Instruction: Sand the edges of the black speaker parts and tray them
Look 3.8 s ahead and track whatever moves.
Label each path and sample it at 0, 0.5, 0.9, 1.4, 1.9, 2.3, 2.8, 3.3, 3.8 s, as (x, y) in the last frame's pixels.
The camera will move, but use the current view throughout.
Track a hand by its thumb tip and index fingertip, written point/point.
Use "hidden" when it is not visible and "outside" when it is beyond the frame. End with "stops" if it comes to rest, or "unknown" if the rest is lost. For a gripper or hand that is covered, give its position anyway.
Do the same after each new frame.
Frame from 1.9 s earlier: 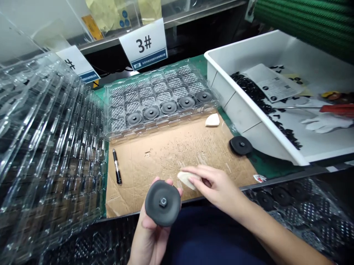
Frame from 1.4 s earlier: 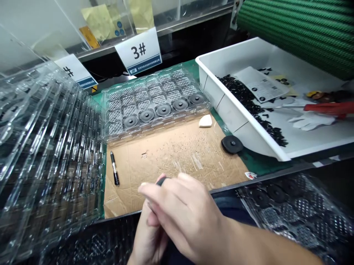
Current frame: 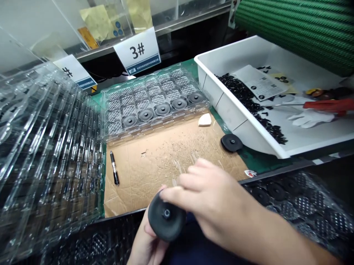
black speaker part: (162, 213) (164, 215) (153, 190) (159, 201) (149, 200) (146, 201) (159, 202) (159, 221) (172, 221)
white triangular sanding sponge: (165, 192) (145, 204) (180, 180) (152, 188) (177, 171) (179, 170) stops
right hand: (170, 206)/(156, 209) (163, 194)/(150, 196) (179, 175)/(172, 173) (159, 196)/(146, 191) (180, 171)/(169, 167) (185, 180)/(176, 175) (176, 196)/(167, 192) (165, 229)/(162, 222) (179, 227)/(184, 224)

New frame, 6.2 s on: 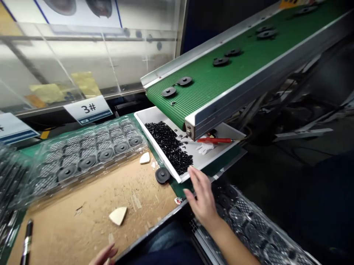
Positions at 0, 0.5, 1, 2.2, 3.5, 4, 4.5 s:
white triangular sanding sponge: (118, 216) (118, 216) (118, 216) (114, 211) outside (55, 263) (66, 237)
black speaker part: (169, 92) (169, 92) (168, 93) (80, 252) outside outside outside
right hand: (189, 187)/(189, 170) (161, 147)/(153, 140) (141, 81)/(142, 76) (114, 213)/(112, 209) outside outside (71, 243)/(54, 243)

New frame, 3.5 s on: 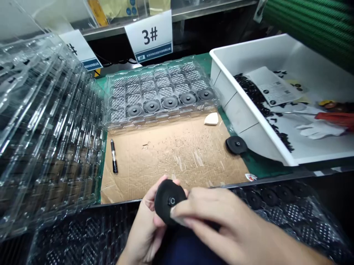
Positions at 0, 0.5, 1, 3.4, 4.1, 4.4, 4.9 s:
white triangular sanding sponge: (178, 216) (169, 195) (163, 171) (168, 170) (148, 201) (140, 190) (189, 169)
black speaker part: (170, 202) (169, 205) (168, 207) (175, 200) (162, 189) (158, 188) (161, 199)
right hand: (185, 215)/(170, 217) (175, 209)/(163, 209) (170, 179)/(156, 173) (178, 177)/(162, 174) (162, 203)/(145, 192) (155, 200)/(140, 189) (189, 169)/(183, 160)

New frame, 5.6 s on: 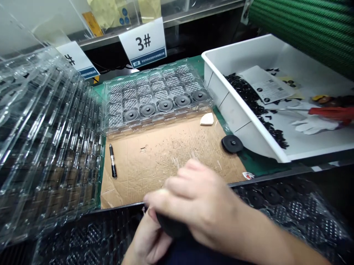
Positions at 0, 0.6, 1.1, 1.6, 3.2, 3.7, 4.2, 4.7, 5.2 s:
white triangular sanding sponge: (190, 177) (196, 187) (142, 231) (156, 180) (136, 193) (166, 174) (128, 213) (158, 192) (171, 184)
black speaker part: (171, 222) (157, 199) (149, 207) (143, 219) (157, 205) (146, 191) (143, 198) (146, 191) (143, 181)
left hand: (156, 204)/(168, 188) (145, 203)/(152, 178) (148, 211)/(146, 185) (128, 225)/(146, 191) (142, 205)/(153, 186) (134, 201)/(140, 177) (137, 209)/(143, 182) (136, 201)/(140, 175) (132, 189)/(134, 170)
right hand: (172, 196)/(155, 196) (194, 189)/(181, 175) (157, 228)/(139, 225) (165, 182)/(150, 179) (154, 190)/(140, 194) (164, 177)/(156, 169) (141, 212)/(127, 207) (165, 202)/(150, 199) (173, 182)/(167, 178)

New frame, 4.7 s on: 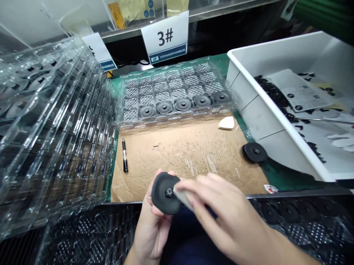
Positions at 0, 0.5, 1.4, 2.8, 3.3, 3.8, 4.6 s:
white triangular sanding sponge: (183, 197) (185, 186) (195, 214) (198, 207) (190, 183) (174, 215) (187, 174)
black speaker part: (167, 193) (161, 181) (173, 199) (183, 219) (163, 202) (166, 194) (162, 207)
left hand: (159, 203)/(159, 175) (151, 188)/(151, 168) (166, 204)/(163, 179) (171, 215)/(185, 192) (143, 214)/(156, 177) (161, 201)/(161, 177) (147, 213)/(159, 179)
right hand: (193, 210)/(174, 203) (189, 185)/(181, 180) (196, 207)/(179, 204) (191, 210)/(172, 211) (197, 180)/(186, 178) (177, 214)/(159, 210) (194, 176)/(181, 169)

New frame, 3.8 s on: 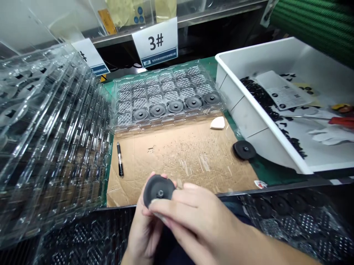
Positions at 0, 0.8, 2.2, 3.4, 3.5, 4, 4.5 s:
white triangular sanding sponge: (158, 212) (176, 173) (159, 180) (165, 180) (173, 164) (165, 172) (163, 174)
black speaker part: (159, 194) (154, 206) (145, 201) (172, 213) (169, 213) (153, 206) (164, 203)
left hand: (154, 201)/(155, 177) (138, 213)/(152, 180) (131, 211)/(143, 182) (157, 213)/(172, 187) (152, 210)/(170, 185) (134, 199)/(157, 182) (175, 217)/(130, 193)
right hand: (165, 212)/(149, 209) (186, 174)/(173, 169) (170, 181)/(162, 174) (176, 188)/(158, 184) (178, 166)/(167, 163) (184, 171)/(175, 170) (197, 193)/(188, 188)

